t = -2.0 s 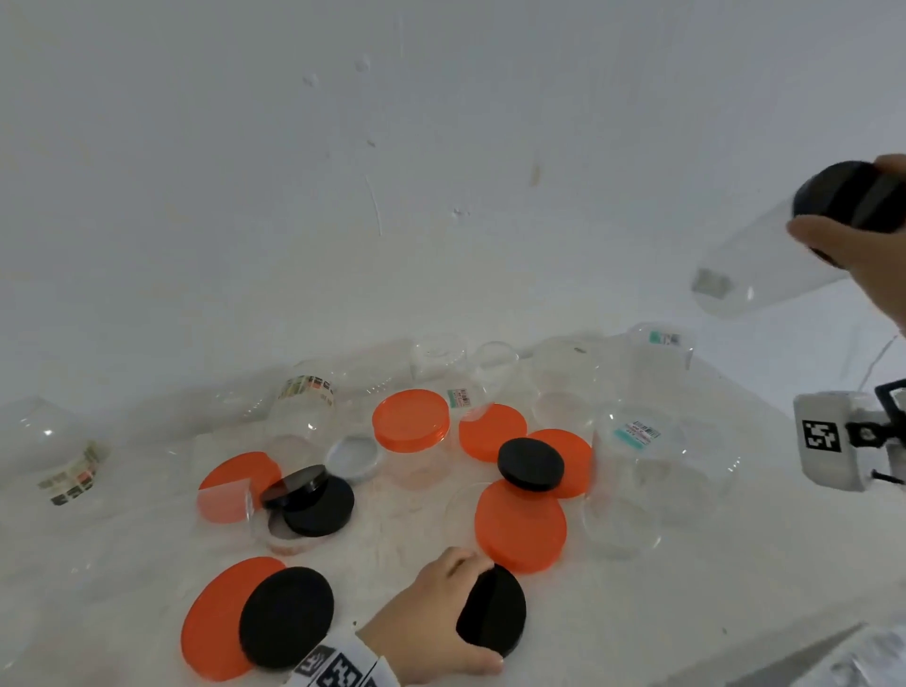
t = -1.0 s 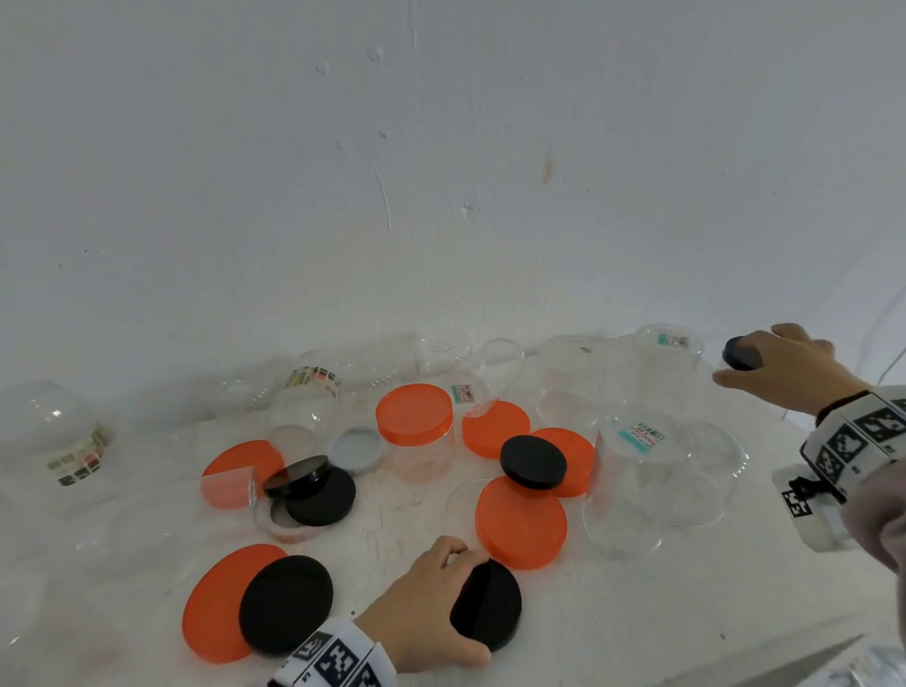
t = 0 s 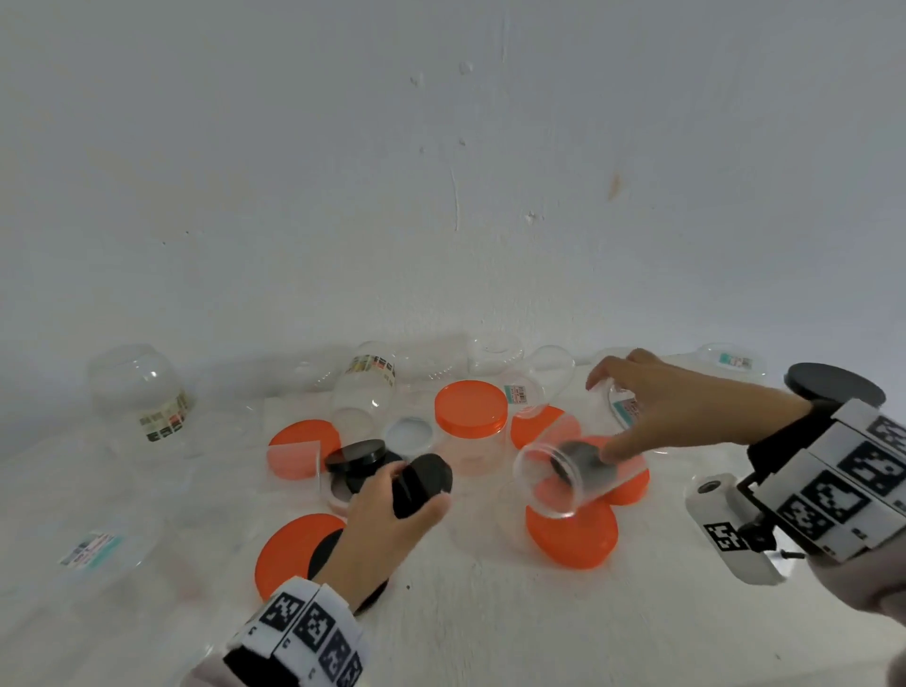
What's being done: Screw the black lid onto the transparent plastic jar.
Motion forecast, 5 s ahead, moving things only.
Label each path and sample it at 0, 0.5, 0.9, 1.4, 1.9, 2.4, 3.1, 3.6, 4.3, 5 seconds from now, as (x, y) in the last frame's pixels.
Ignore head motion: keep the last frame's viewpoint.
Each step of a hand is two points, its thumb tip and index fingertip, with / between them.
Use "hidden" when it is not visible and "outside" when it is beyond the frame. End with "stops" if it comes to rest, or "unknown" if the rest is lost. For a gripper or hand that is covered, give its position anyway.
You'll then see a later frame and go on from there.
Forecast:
black screw lid: (422, 484) (350, 440) (346, 429) (358, 410) (392, 421) (438, 439) (428, 446) (426, 446) (421, 448) (424, 455)
transparent plastic jar: (580, 462) (473, 453) (447, 476) (430, 475) (435, 481) (436, 509) stops
left hand: (456, 498)/(427, 472) (366, 439)/(368, 449) (360, 423)/(360, 429) (376, 405)/(375, 409) (422, 427)/(400, 414) (462, 460)/(424, 396) (451, 490)/(383, 406) (458, 498)/(416, 427) (459, 497)/(413, 427) (454, 504)/(416, 436)
right hand: (588, 458)/(579, 387) (497, 436)/(526, 442) (464, 497)/(471, 498) (432, 538)/(448, 483) (437, 555)/(444, 471) (420, 523)/(430, 433) (440, 502)/(464, 411) (416, 474)/(403, 405) (409, 485)/(412, 434) (457, 479)/(384, 436)

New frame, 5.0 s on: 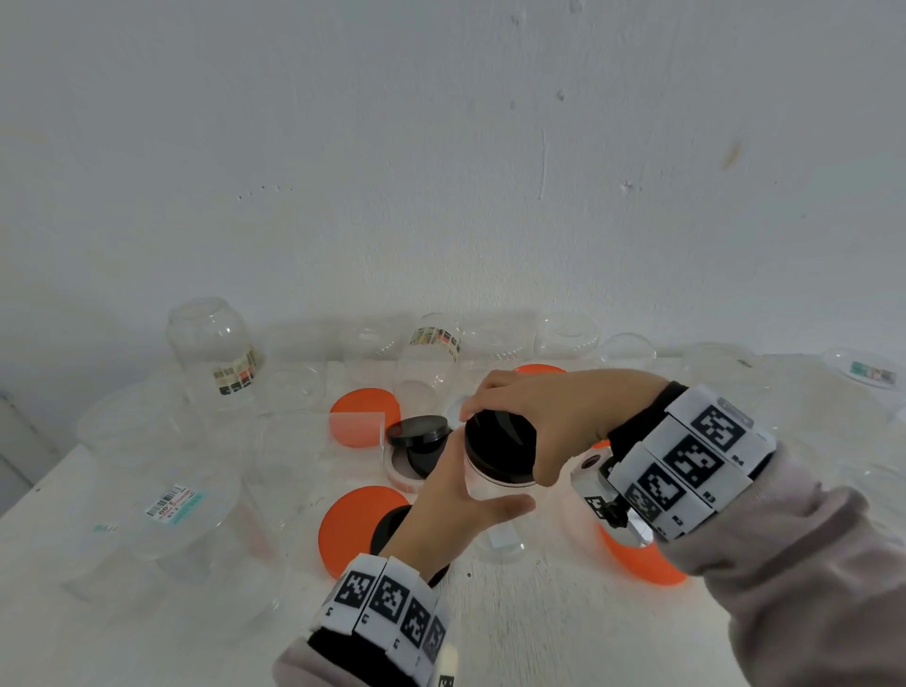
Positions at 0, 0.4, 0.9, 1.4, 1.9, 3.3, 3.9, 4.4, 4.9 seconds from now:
right hand: (540, 476)/(459, 419) (539, 473)/(456, 415) (540, 478)/(453, 420) (531, 475)/(456, 421) (480, 479)/(484, 421) (490, 483)/(460, 407) (505, 481)/(462, 408) (494, 485)/(471, 409) (485, 481)/(471, 409)

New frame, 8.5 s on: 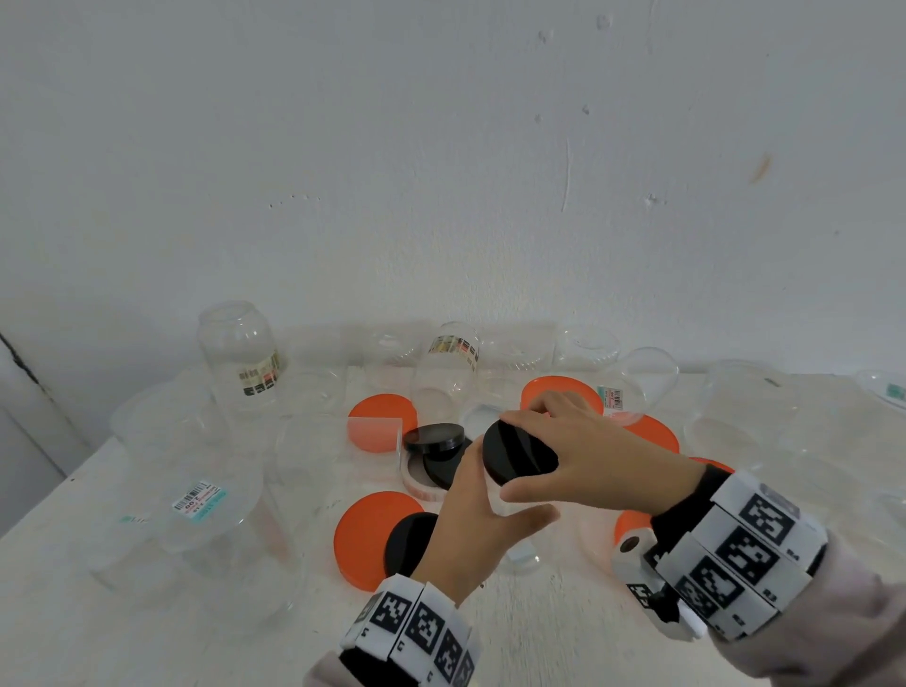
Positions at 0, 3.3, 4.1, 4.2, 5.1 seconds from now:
black screw lid: (521, 452) outside hidden hidden hidden
transparent plastic jar: (520, 511) outside hidden hidden hidden
transparent plastic jar: (226, 545) (296, 460) (320, 484) (326, 489) (477, 485)
black screw lid: (411, 545) (411, 545) (421, 554) (420, 555) (575, 390)
left hand: (555, 507)/(521, 432) (226, 420)/(204, 381) (258, 498)/(274, 532) (255, 504)/(288, 531) (499, 552)/(454, 485)
right hand: (495, 488)/(488, 420) outside (411, 602)/(404, 494) (411, 609)/(402, 504) (555, 424)/(556, 347)

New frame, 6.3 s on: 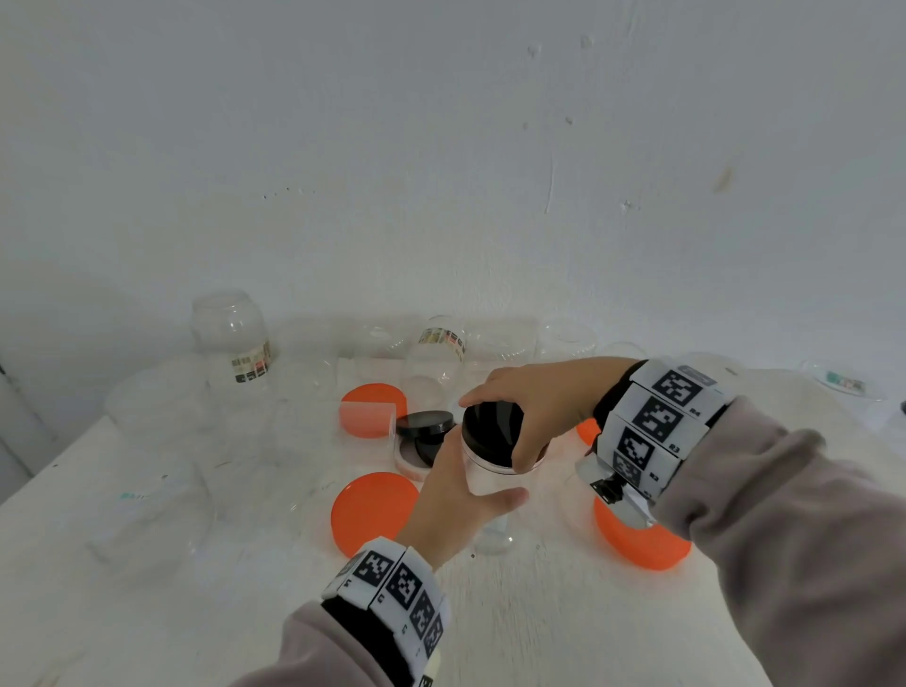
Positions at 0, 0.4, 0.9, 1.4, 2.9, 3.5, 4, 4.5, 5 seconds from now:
right hand: (510, 464)/(457, 401) (503, 466)/(456, 403) (469, 460)/(493, 417) (459, 452)/(506, 424) (473, 465)/(486, 414) (463, 459)/(499, 413) (469, 465)/(489, 409) (477, 470)/(492, 415) (488, 479)/(471, 420)

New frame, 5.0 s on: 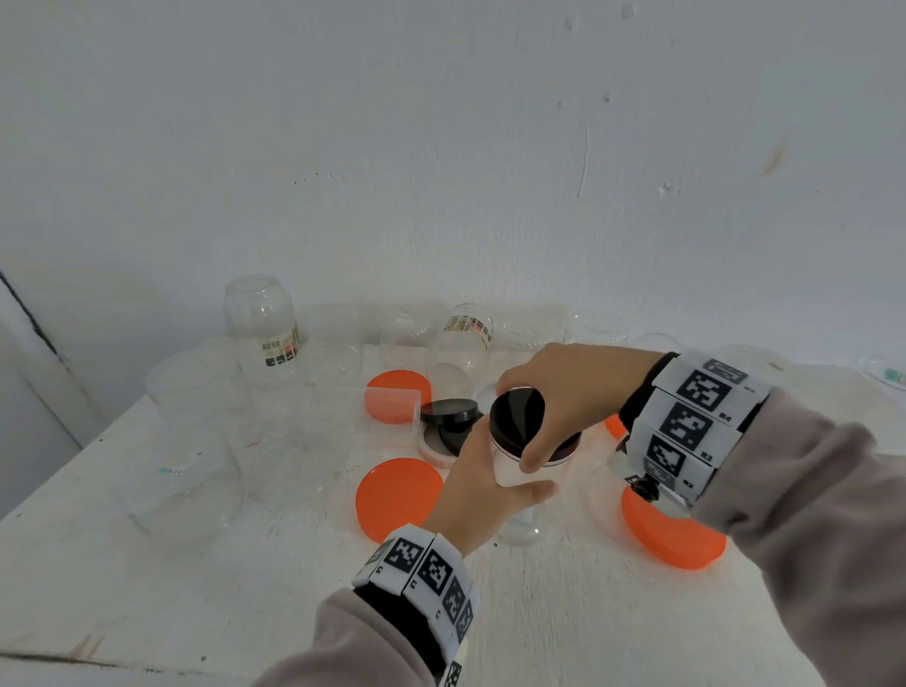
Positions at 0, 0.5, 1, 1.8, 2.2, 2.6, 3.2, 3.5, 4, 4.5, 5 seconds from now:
left hand: (558, 482)/(513, 408) (535, 500)/(508, 451) (567, 484)/(524, 406) stops
right hand: (514, 469)/(497, 409) (491, 444)/(536, 405) (545, 464)/(493, 396) (537, 464)/(499, 394) (518, 459)/(523, 404) (513, 456)/(527, 408) (506, 452)/(538, 407) (544, 467)/(495, 388) (535, 466)/(503, 387) (526, 460)/(517, 404) (523, 453)/(506, 391)

